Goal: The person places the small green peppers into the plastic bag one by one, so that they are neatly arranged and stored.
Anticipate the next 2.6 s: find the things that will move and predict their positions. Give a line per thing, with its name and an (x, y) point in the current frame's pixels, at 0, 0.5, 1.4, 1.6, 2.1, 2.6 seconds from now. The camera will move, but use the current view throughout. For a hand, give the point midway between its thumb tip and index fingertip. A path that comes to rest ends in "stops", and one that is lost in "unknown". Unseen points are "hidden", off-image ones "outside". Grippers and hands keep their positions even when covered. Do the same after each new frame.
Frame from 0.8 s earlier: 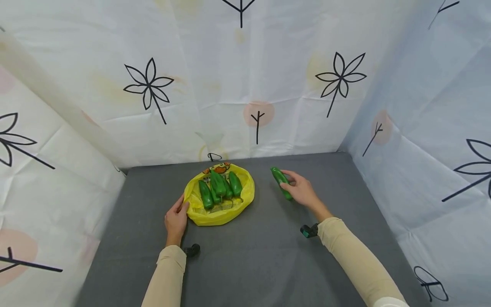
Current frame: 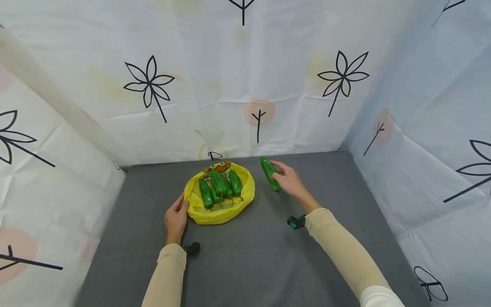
small green pepper: (270, 174) (256, 169) (240, 170) (238, 171) (233, 174) (229, 175)
right hand: (270, 167) (256, 164) (239, 166) (237, 167) (232, 169) (228, 171)

